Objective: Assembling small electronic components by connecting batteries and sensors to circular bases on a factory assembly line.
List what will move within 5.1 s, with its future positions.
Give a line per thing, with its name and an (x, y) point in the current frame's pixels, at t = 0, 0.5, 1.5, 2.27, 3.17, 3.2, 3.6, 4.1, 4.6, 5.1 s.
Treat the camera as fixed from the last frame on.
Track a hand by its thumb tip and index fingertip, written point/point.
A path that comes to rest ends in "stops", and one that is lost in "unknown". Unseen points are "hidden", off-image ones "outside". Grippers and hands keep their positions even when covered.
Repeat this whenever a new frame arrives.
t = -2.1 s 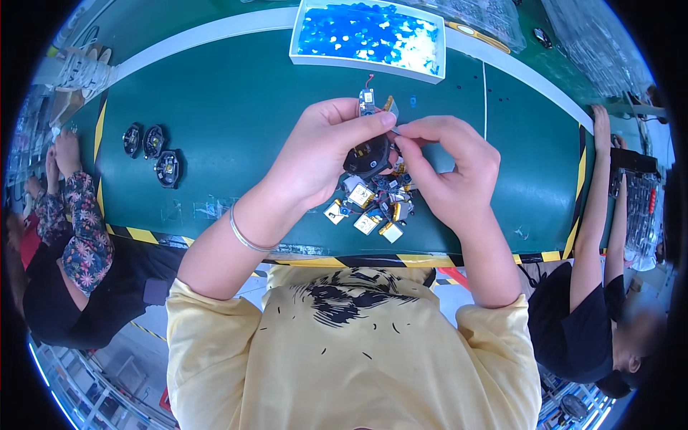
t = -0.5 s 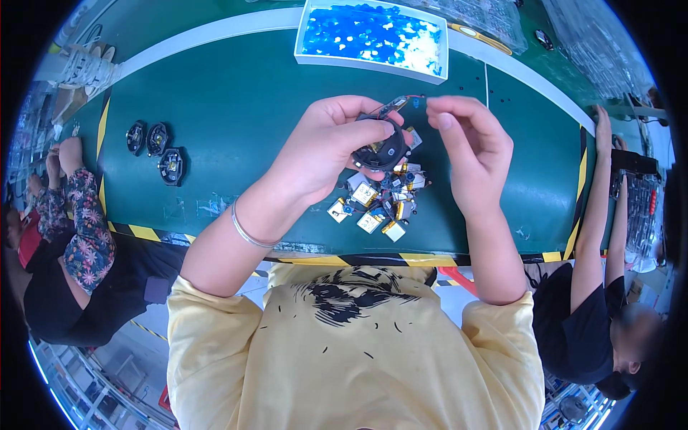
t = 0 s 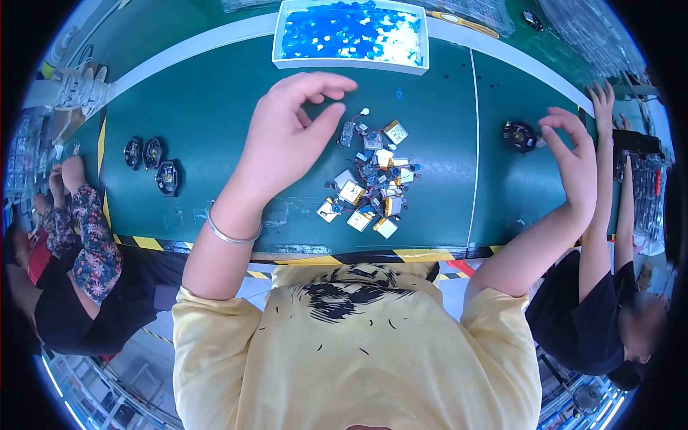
black round watch case: (518, 137) (562, 147) hidden hidden hidden hidden hidden hidden hidden hidden
black round watch case: (168, 177) (168, 177) (168, 177) (168, 177) (168, 177) (168, 177) (168, 177) (193, 176) (360, 104) (359, 116)
small circuit board with wired battery: (536, 137) (575, 140) hidden hidden hidden hidden hidden hidden hidden hidden
small circuit board with wired battery: (350, 132) (365, 138) (355, 113) (380, 151) (372, 136) (370, 136) (375, 141) (384, 139) (418, 111) (405, 122)
left hand: (343, 114)/(353, 94) (365, 133)/(374, 126) (340, 90)/(356, 89) (386, 142)/(390, 141) (372, 121)/(381, 120) (370, 119)/(379, 119) (355, 130)/(347, 132) (198, 175)/(183, 169) (365, 97)/(372, 85) (365, 117)/(378, 97)
right hand: (546, 127)/(547, 118) (411, 137)/(400, 107) (406, 188)/(387, 137) (384, 126)/(384, 119) (439, 69)/(432, 50) (440, 69)/(436, 48) (391, 132)/(390, 123) (396, 136)/(391, 124) (409, 122)/(412, 106) (395, 130)/(398, 115)

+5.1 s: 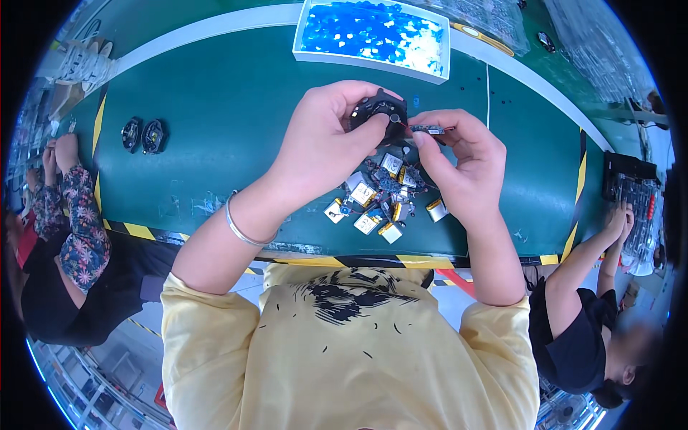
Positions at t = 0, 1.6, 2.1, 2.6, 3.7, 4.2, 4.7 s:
black round watch case: (381, 118) (375, 119) (376, 131) (375, 155) (389, 155) (373, 150) (394, 136)
small circuit board with wired battery: (427, 130) (416, 115) (417, 118) (393, 117) (413, 110) (374, 101) (423, 107)
left hand: (387, 121)/(401, 102) (384, 106)/(395, 105) (383, 117)/(393, 112) (402, 151)/(399, 144) (351, 114)/(350, 109) (397, 117)/(399, 118) (390, 133)/(408, 109)
right hand: (415, 137)/(419, 123) (417, 134)/(422, 118) (436, 131)/(437, 117) (426, 136)/(430, 122) (411, 131)/(410, 131) (412, 140)/(418, 132) (424, 142)/(430, 130)

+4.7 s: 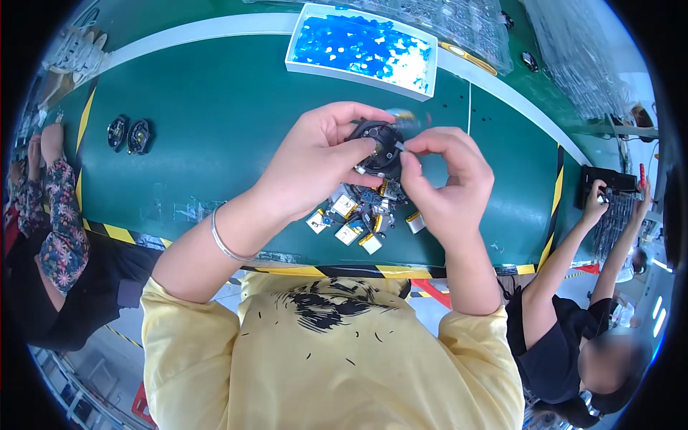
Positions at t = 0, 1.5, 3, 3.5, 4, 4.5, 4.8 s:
black round watch case: (377, 148) (359, 153) (555, 178) stops
small circuit board with wired battery: (406, 121) (385, 123) (568, 174) (568, 174) (568, 174) (568, 174) hidden
small circuit board with wired battery: hidden hidden (394, 163) (391, 158) (389, 160) (373, 145) (401, 135)
left hand: (376, 146)/(393, 123) (378, 137)/(387, 131) (389, 157)/(388, 158) (387, 164)/(388, 162) (383, 160)/(382, 158) (375, 121)/(376, 126) (366, 109)/(370, 94)
right hand: (407, 155)/(414, 144) (418, 142)/(420, 127) (402, 149)/(401, 140) (395, 157)/(402, 142) (400, 149)/(408, 143) (395, 143)/(411, 119) (408, 141)/(413, 132)

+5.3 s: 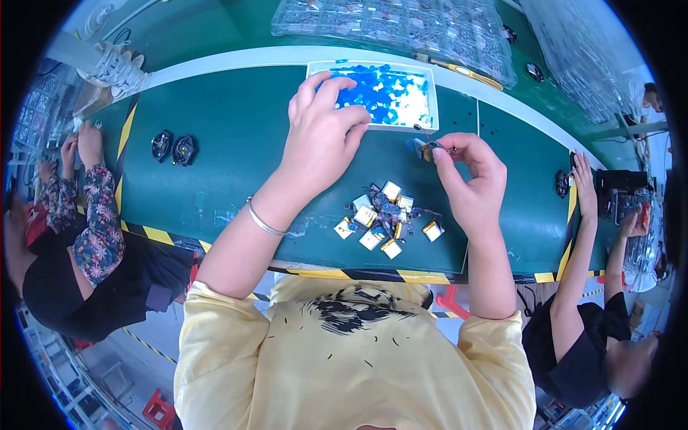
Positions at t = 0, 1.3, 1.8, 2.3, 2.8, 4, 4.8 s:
black round watch case: (184, 149) (316, 192) (328, 183) (387, 129) (385, 145) (385, 149) (379, 156)
small circuit board with wired battery: (429, 148) (415, 167) (413, 163) (434, 147) (420, 156) (418, 155) (415, 159)
left hand: (358, 126)/(362, 121) (322, 201)/(316, 171) (328, 180)/(327, 160) (389, 126)/(397, 103) (389, 145)/(396, 122) (393, 150)/(399, 132) (386, 147)/(398, 141)
right hand: (435, 152)/(440, 145) (420, 172)/(426, 164) (413, 167)/(420, 158) (429, 142)/(433, 139) (407, 157)/(416, 149) (404, 157)/(413, 150) (403, 162)/(411, 155)

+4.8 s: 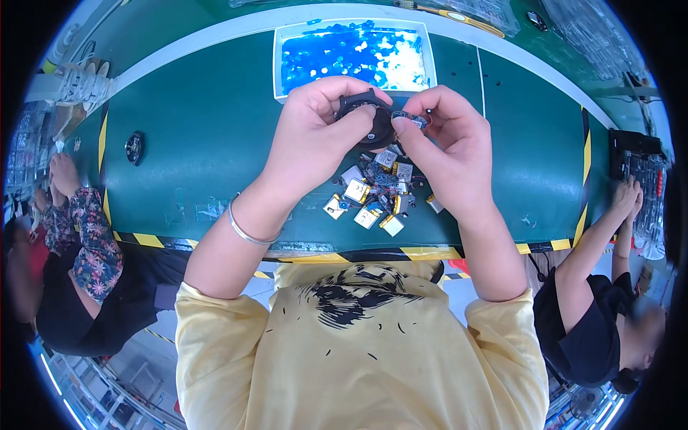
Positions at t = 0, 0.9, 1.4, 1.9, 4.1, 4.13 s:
black round watch case: (365, 120) (371, 139) (361, 141) (348, 131) (381, 133) (379, 130)
small circuit board with wired battery: (410, 120) (376, 94) (355, 89) (343, 83) (404, 100) (404, 99)
left hand: (373, 109)/(386, 101) (389, 109)/(394, 116) (380, 108)/(383, 108) (373, 98)/(374, 97) (389, 121)/(402, 96) (385, 115)/(399, 96)
right hand: (395, 126)/(405, 116) (410, 121)/(417, 111) (402, 130)/(405, 122) (424, 123)/(419, 116) (406, 123)/(407, 116) (405, 124)/(406, 118)

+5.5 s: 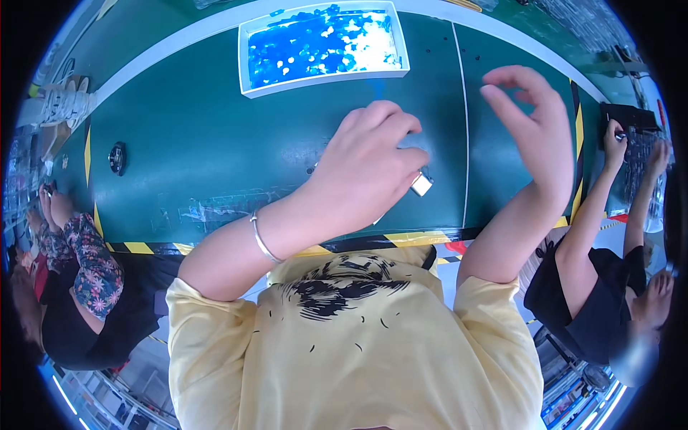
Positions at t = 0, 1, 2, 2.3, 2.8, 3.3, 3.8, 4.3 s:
black round watch case: (117, 158) (117, 158) (117, 158) (117, 158) (117, 158) (147, 127) (195, 90) (344, 101)
small circuit board with wired battery: hidden (327, 92) (372, 128) (368, 125) (351, 118) (353, 123) (350, 123) (380, 108)
left hand: (407, 168)/(418, 153) (320, 81)/(321, 72) (374, 133)/(370, 140) (369, 127)/(365, 128) (352, 103)/(361, 96) (146, 128)/(137, 120) (195, 84)/(194, 74) (345, 93)/(358, 66)
right hand: (489, 92)/(495, 81) (359, 143)/(358, 122) (380, 117)/(380, 106) (382, 118)/(388, 111) (399, 73)/(387, 57) (384, 123)/(389, 114) (369, 124)/(372, 111) (373, 114)/(379, 107)

